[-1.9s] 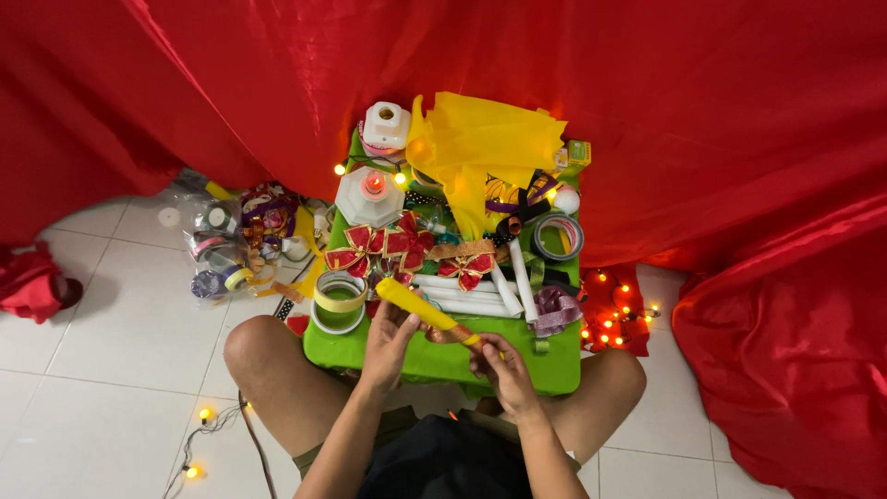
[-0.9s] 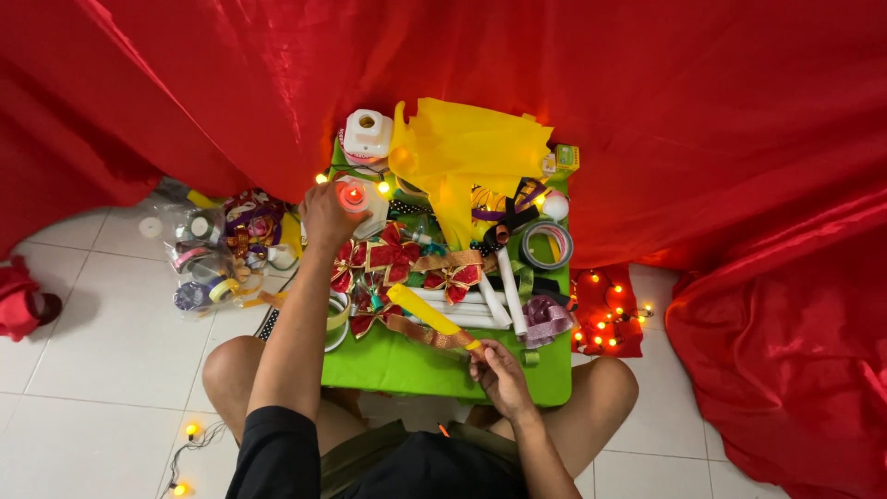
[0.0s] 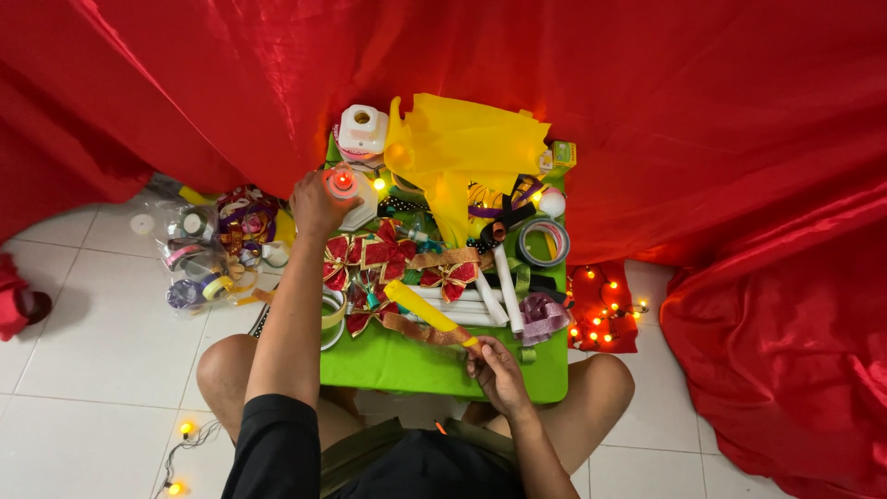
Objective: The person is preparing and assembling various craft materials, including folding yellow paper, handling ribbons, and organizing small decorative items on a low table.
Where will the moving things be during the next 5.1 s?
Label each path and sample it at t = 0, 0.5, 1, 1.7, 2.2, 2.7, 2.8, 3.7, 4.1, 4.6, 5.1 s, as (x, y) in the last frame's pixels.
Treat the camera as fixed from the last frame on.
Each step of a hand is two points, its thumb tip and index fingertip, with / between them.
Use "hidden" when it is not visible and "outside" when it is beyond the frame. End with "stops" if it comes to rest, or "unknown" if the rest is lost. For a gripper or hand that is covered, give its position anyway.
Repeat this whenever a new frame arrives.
white lamp with red flame bulb: (349, 195) (347, 194) (347, 194) (347, 194) (347, 194) (347, 194) (347, 194) (347, 197) (328, 184) (293, 137) (346, 124)
white square bulb socket: (363, 129) (363, 129) (365, 127) (359, 114) (392, 195) (415, 229) (411, 229) (401, 230) stops
left hand: (358, 202)/(333, 180) (359, 201)/(309, 143) (362, 131)/(347, 97) (361, 120)/(350, 78) (390, 199)/(395, 162) (414, 231)/(411, 203) (410, 232)/(408, 201) (350, 209)/(332, 180) (327, 195)/(308, 167) (295, 151)/(278, 120) (344, 139)/(332, 106)

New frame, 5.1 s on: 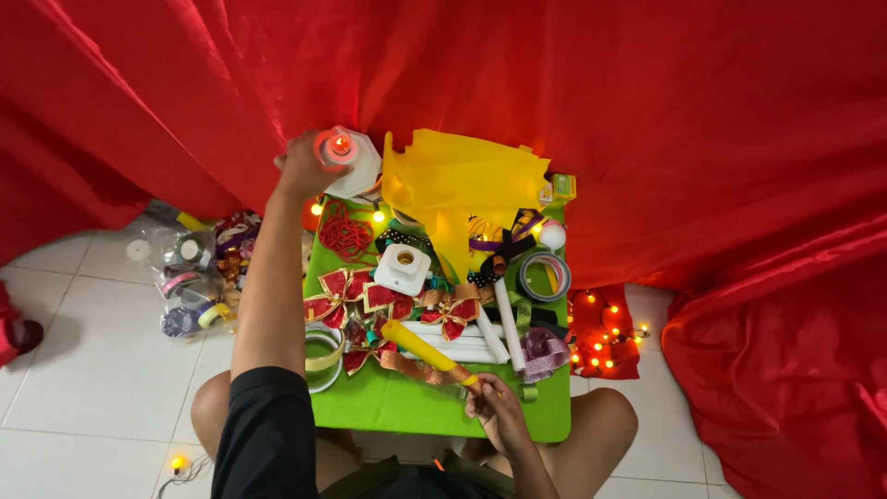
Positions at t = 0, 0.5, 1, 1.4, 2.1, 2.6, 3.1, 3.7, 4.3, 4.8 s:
white lamp with red flame bulb: (348, 159) (357, 158) (368, 160) (369, 161) (366, 160) (368, 160) (368, 157) (367, 159) stops
white square bulb socket: (402, 268) (402, 268) (402, 268) (402, 268) (402, 268) (402, 268) (402, 268) (402, 268) (403, 262) (351, 228)
left hand: (346, 173)/(334, 140) (353, 166)/(348, 138) (366, 169)/(360, 140) (369, 172)/(363, 136) (354, 192)/(330, 135) (375, 172)/(355, 141) (372, 161)/(347, 137) (363, 173)/(340, 141) (402, 274)/(404, 242) (352, 239)/(344, 206)

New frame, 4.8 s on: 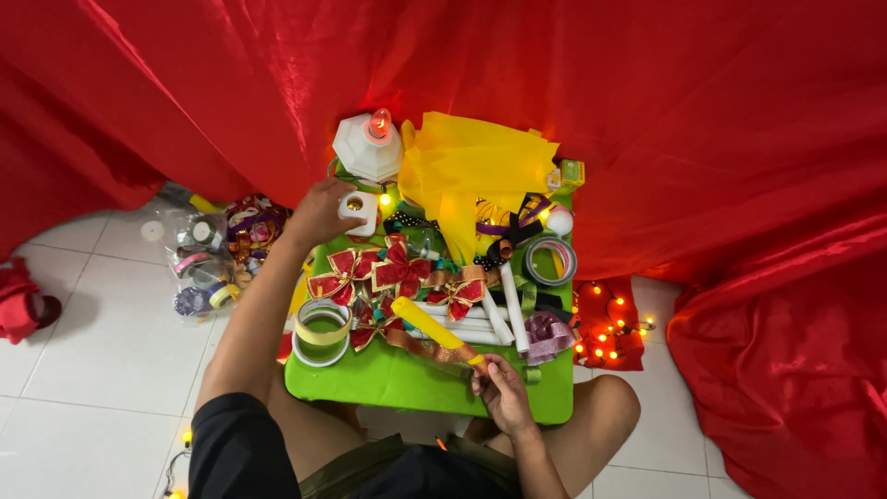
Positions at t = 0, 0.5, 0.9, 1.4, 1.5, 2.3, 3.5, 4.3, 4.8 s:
candle wrapped in yellow paper: (434, 328) (433, 327) (442, 315) (408, 347) (414, 353) (407, 351) (395, 365) (400, 351) (400, 361)
copper glitter ribbon: (425, 349) (425, 348) (436, 342) (448, 366) (458, 368) (455, 371) (426, 353) (450, 359) (441, 356)
left hand: (359, 222)/(351, 190) (355, 220)/(348, 190) (378, 311)/(367, 285) (400, 349)/(398, 336) (393, 349)/(395, 339) (381, 364)/(380, 341) (396, 365)/(383, 339) (413, 360)/(394, 324) (404, 370)/(391, 334)
right hand: (491, 367)/(483, 358) (490, 368)/(481, 358) (493, 366)/(486, 353) (465, 384)/(470, 364) (461, 386)/(487, 344) (471, 378)/(465, 357) (462, 378)/(454, 361) (479, 364)/(473, 340) (486, 381)/(469, 357)

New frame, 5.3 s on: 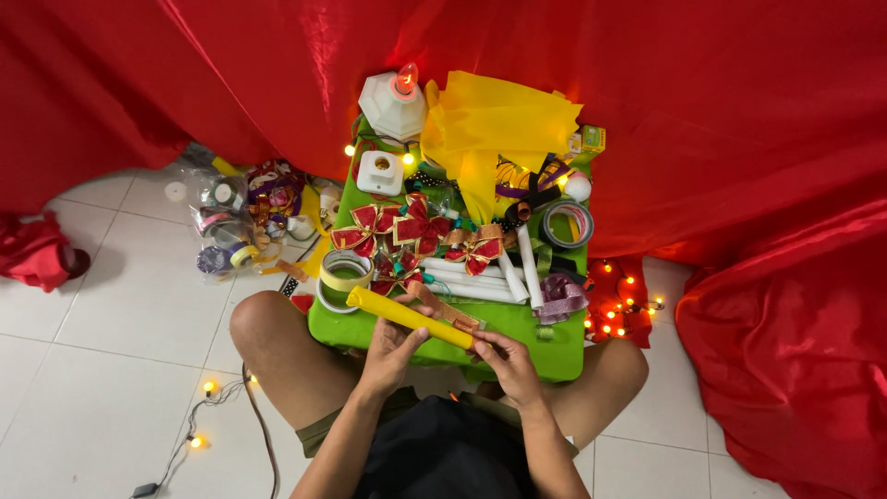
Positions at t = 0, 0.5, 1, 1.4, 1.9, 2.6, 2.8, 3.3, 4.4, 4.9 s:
right hand: (477, 347)/(472, 335) (477, 344)/(475, 331) (475, 349)/(475, 324) (473, 353)/(464, 335) (484, 340)/(475, 318) (487, 345)/(487, 319) (481, 343)/(481, 321) (480, 344)/(476, 333) stops

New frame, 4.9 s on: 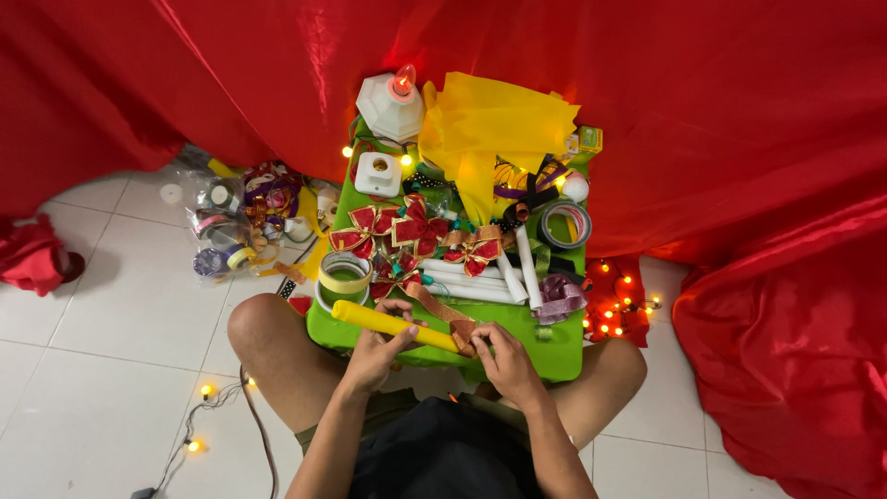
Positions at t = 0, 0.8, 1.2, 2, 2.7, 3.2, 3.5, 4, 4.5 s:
candle wrapped in yellow paper: (399, 327) (394, 320) (378, 317) (364, 314) (376, 317) (387, 319) (406, 325) (388, 332) (407, 324)
copper glitter ribbon: (449, 316) (456, 314) (463, 313) (455, 317) (465, 323) (479, 329) (463, 313) (474, 314) (461, 314)
left hand: (418, 326)/(409, 308) (401, 314)/(393, 304) (389, 309)/(376, 304) (362, 306)/(355, 297) (379, 308)/(372, 301) (390, 310)/(383, 300) (407, 318)/(402, 305) (393, 333)/(386, 310) (417, 336)/(404, 309)
right hand: (477, 338)/(472, 337) (487, 328)/(485, 322) (503, 334)/(490, 328) (510, 316)/(510, 302) (504, 318)/(494, 316) (496, 327)/(492, 315) (466, 343)/(458, 317) (506, 303)/(503, 287) (472, 342)/(458, 326)

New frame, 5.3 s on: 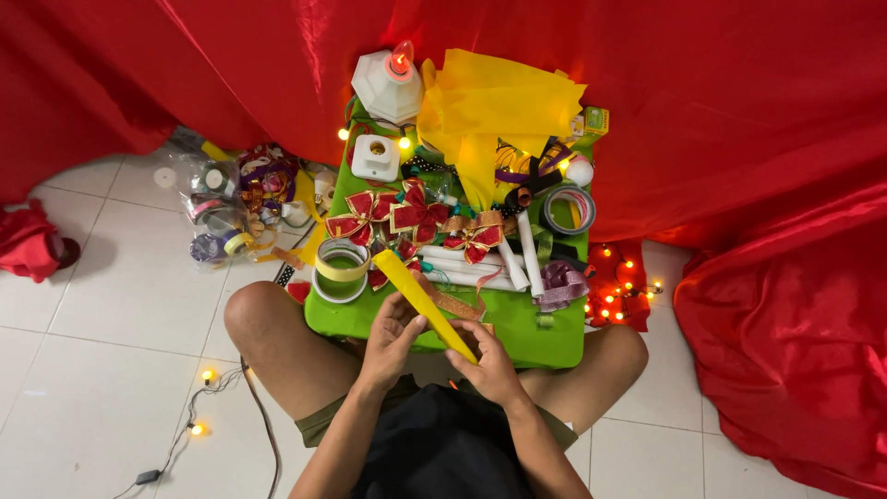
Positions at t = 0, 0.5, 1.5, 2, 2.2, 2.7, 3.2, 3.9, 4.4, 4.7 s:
candle wrapped in yellow paper: (424, 306) (424, 306) (429, 300) (437, 299) (439, 296) (425, 303) (396, 305) (394, 305) (423, 307) (436, 311)
left hand: (425, 316)/(416, 285) (413, 309)/(420, 290) (423, 317)/(427, 323) (437, 323)/(430, 322) (448, 332)/(438, 334) (444, 321)/(435, 310) (415, 312)/(403, 304) (412, 309)/(397, 303) (458, 345)/(434, 319) (432, 320)/(437, 322)
right hand: (447, 356)/(447, 325) (448, 347)/(447, 327) (464, 332)/(453, 324) (452, 342)/(455, 323) (450, 345)/(457, 321) (450, 353)/(457, 320) (466, 332)/(463, 311) (487, 324)/(482, 328) (449, 351)/(459, 329) (466, 337)/(456, 329)

